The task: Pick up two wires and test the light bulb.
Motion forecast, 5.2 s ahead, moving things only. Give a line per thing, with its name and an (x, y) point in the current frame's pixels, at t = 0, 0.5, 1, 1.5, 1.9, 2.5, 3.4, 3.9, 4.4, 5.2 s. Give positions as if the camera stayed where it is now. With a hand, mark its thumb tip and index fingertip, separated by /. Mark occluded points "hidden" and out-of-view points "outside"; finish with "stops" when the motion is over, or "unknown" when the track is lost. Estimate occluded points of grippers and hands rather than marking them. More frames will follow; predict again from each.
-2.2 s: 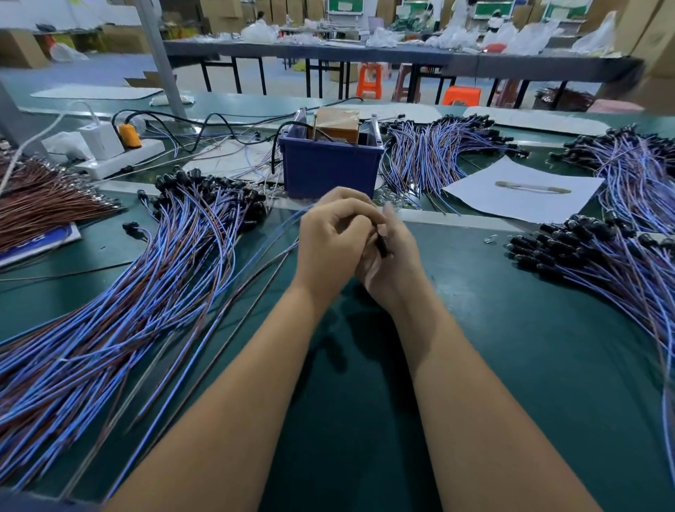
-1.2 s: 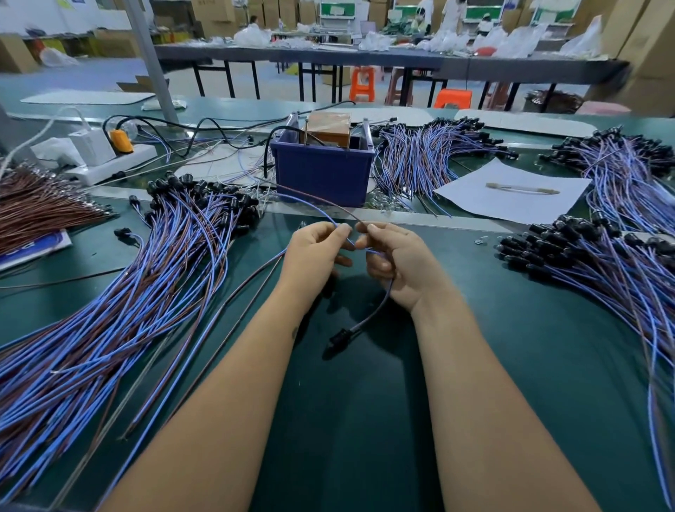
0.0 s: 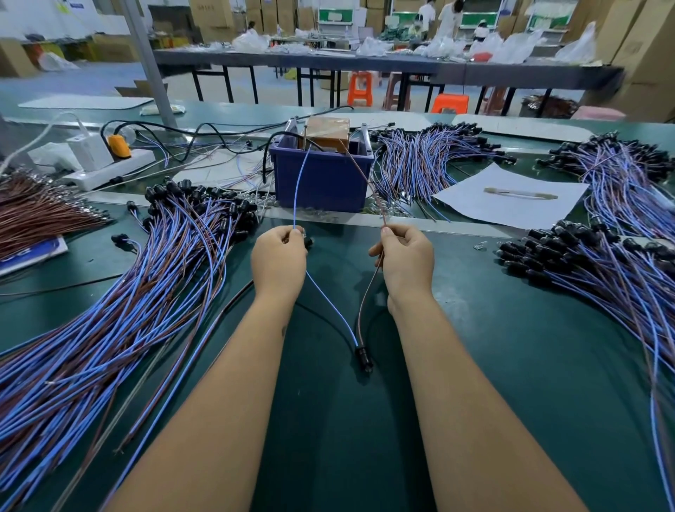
bulb socket with blue and brown wires: (315, 285) (314, 285) (312, 284) (322, 274) (337, 282) (357, 237) (535, 306) outside hidden hidden
bulb socket with blue and brown wires: (219, 315) (219, 315) (219, 315) (219, 315) (219, 315) (219, 315) (219, 315) (219, 315) (219, 315) (239, 276)
left hand: (294, 232)/(307, 248) (291, 232)/(309, 235) (285, 233)/(303, 239) (306, 226)/(317, 227) (325, 226)/(342, 231) (303, 210)/(319, 223) (524, 301)/(564, 297) (665, 371)/outside (426, 248)/(444, 245) (290, 221)/(301, 206)
right hand: (387, 230)/(382, 228) (388, 232)/(381, 231) (388, 233)/(381, 232) (366, 229)/(362, 226) (322, 254)/(318, 244) (335, 230)/(322, 219) (539, 226)/(515, 240) (653, 277)/(651, 270) (444, 238)/(440, 230) (352, 246)/(336, 246)

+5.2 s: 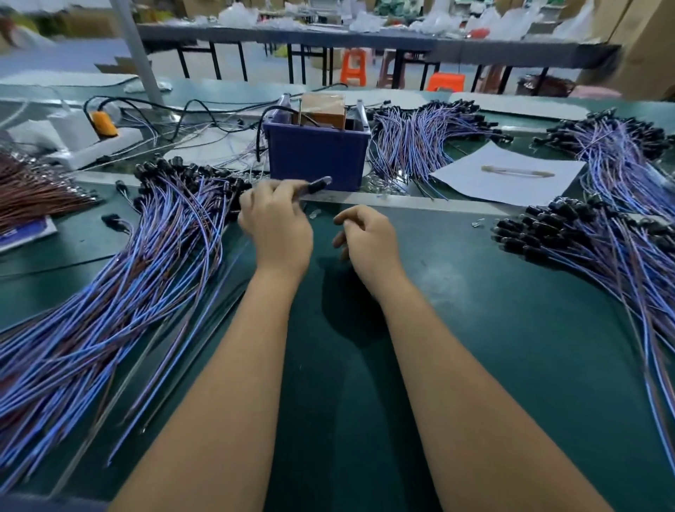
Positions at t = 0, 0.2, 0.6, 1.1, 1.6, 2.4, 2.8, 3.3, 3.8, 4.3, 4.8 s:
bulb socket with blue and brown wires: (237, 253) (300, 233) (365, 188) (341, 213) (351, 222) (352, 236) (354, 252) (317, 261) (317, 268) (317, 272) (317, 274)
left hand: (287, 199)/(297, 183) (368, 176)/(385, 169) (366, 209)/(378, 208) (312, 189)/(333, 195) (343, 210)/(358, 213) (346, 220)/(359, 231) (346, 223)/(355, 215) (299, 217)/(308, 199) (301, 215)/(309, 196) (303, 213)/(318, 208) (300, 212)/(312, 205)
right hand: (350, 224)/(334, 224) (347, 194)/(329, 200) (373, 211)/(367, 194) (350, 232)/(343, 231) (344, 222)/(342, 223) (354, 223)/(338, 214) (365, 210)/(363, 212) (389, 204)/(384, 203) (382, 205)/(378, 202) stops

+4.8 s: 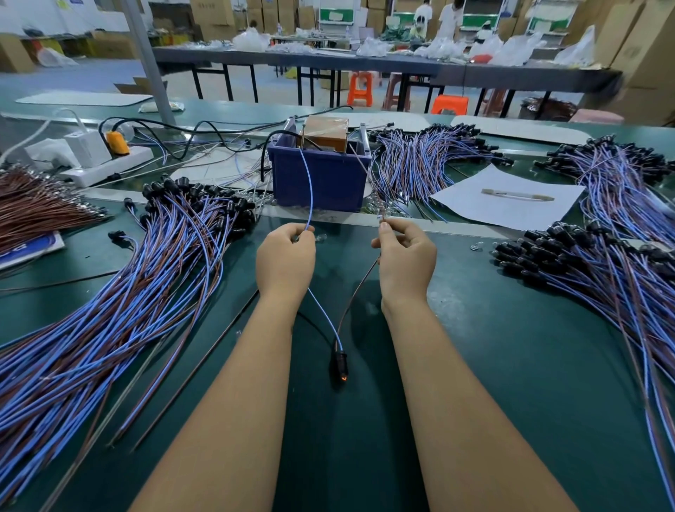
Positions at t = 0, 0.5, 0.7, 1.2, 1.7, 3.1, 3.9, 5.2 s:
bulb socket with blue and brown wires: (313, 296) (313, 294) (314, 295) (318, 287) (340, 259) (643, 327) hidden hidden
left hand: (300, 233)/(313, 226) (301, 234)/(313, 227) (301, 233)/(314, 226) (316, 234)/(328, 229) (327, 221)/(337, 230) (623, 338)/(659, 325) (430, 267)/(442, 278) (245, 248)/(226, 232)
right hand: (384, 225)/(379, 220) (380, 227)/(374, 222) (378, 225)/(373, 220) (372, 227)/(367, 222) (350, 241)/(338, 224) (605, 254)/(623, 273) (458, 242)/(448, 232) (328, 260)/(317, 263)

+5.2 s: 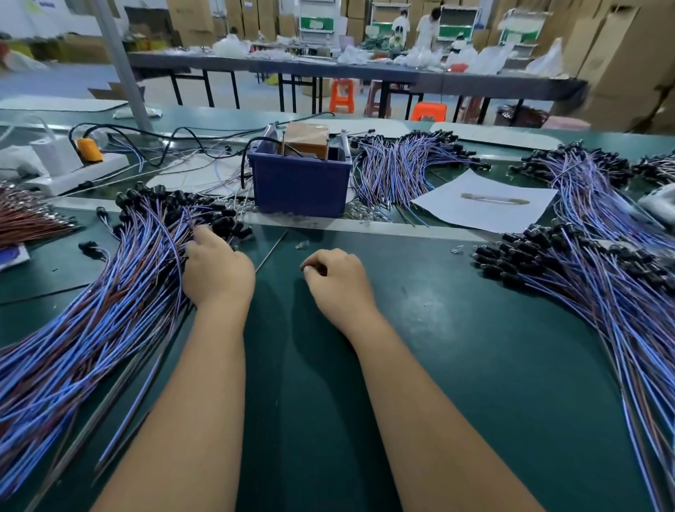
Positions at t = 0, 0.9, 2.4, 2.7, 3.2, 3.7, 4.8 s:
bulb socket with blue and brown wires: (190, 296) (288, 242) (344, 279) (302, 278) (294, 287) stops
left hand: (224, 257)/(205, 241) (350, 235)/(366, 262) (339, 249)/(338, 254) (285, 234)/(292, 230) (274, 232)/(281, 225) (270, 229)/(277, 221) (277, 233)/(286, 221)
right hand: (310, 267)/(299, 270) (362, 224)/(336, 231) (348, 237)/(340, 238) (358, 241)/(343, 237) (357, 242)/(351, 232) (358, 244)/(350, 223) (351, 243)/(343, 224)

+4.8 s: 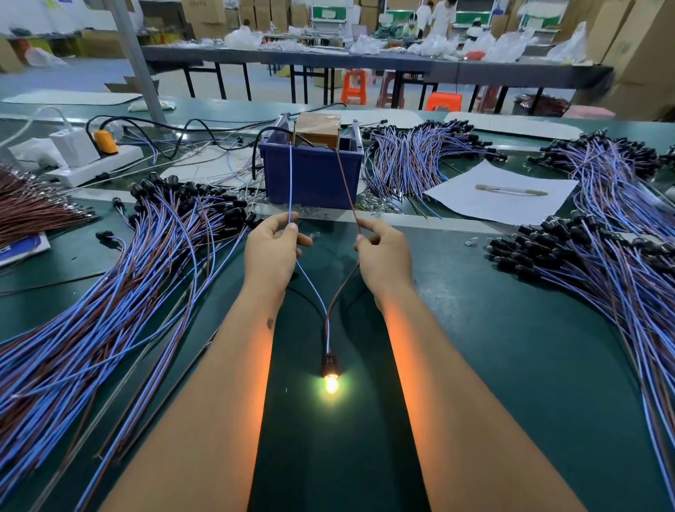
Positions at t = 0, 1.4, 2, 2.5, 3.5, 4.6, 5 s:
bulb socket with blue and brown wires: (304, 272) (325, 239) (342, 240) (486, 300) hidden hidden hidden
bulb socket with blue and brown wires: hidden hidden hidden hidden hidden (215, 266) (316, 233)
left hand: (288, 224)/(296, 212) (295, 213)/(301, 215) (320, 225)/(327, 227) (469, 305)/(478, 308) (410, 273)/(426, 281) (275, 217)/(287, 203) (379, 226)/(397, 263)
right hand: (362, 235)/(354, 215) (311, 270)/(309, 214) (402, 219)/(381, 231) (506, 229)/(486, 245) (429, 236)/(424, 218) (339, 238)/(322, 236) (383, 206)/(351, 214)

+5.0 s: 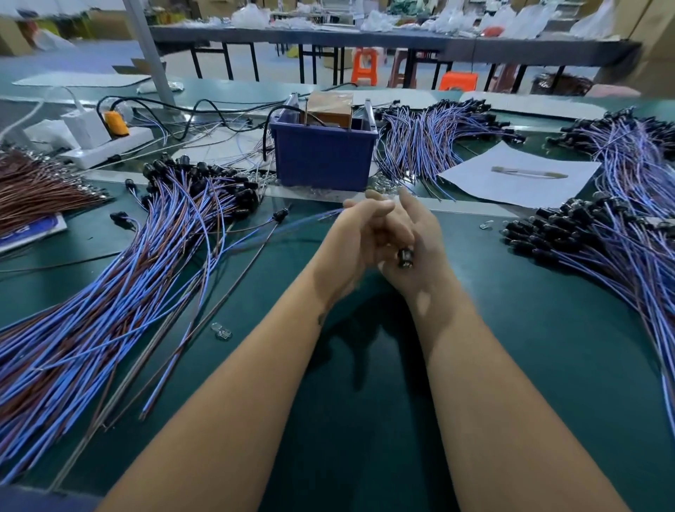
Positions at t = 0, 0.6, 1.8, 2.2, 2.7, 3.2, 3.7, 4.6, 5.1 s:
bulb socket with blue and brown wires: (329, 214) (375, 205) (320, 253) (315, 251) (315, 251) (316, 252) (317, 252) (345, 248) (326, 215)
left hand: (394, 207)/(413, 244) (337, 198)/(348, 225) (302, 213)/(314, 203) (297, 212)/(305, 201) (300, 207)/(303, 198) (301, 205)/(305, 194) (304, 205)/(306, 191) (341, 210)/(349, 202) (301, 189)/(315, 192)
right hand: (398, 188)/(365, 195) (377, 209)/(365, 206) (373, 220)/(363, 212) (375, 220)/(367, 209) (377, 221)/(371, 206) (381, 222)/(375, 208) (392, 224)/(387, 206) (352, 222)/(341, 203) (321, 249)/(323, 194)

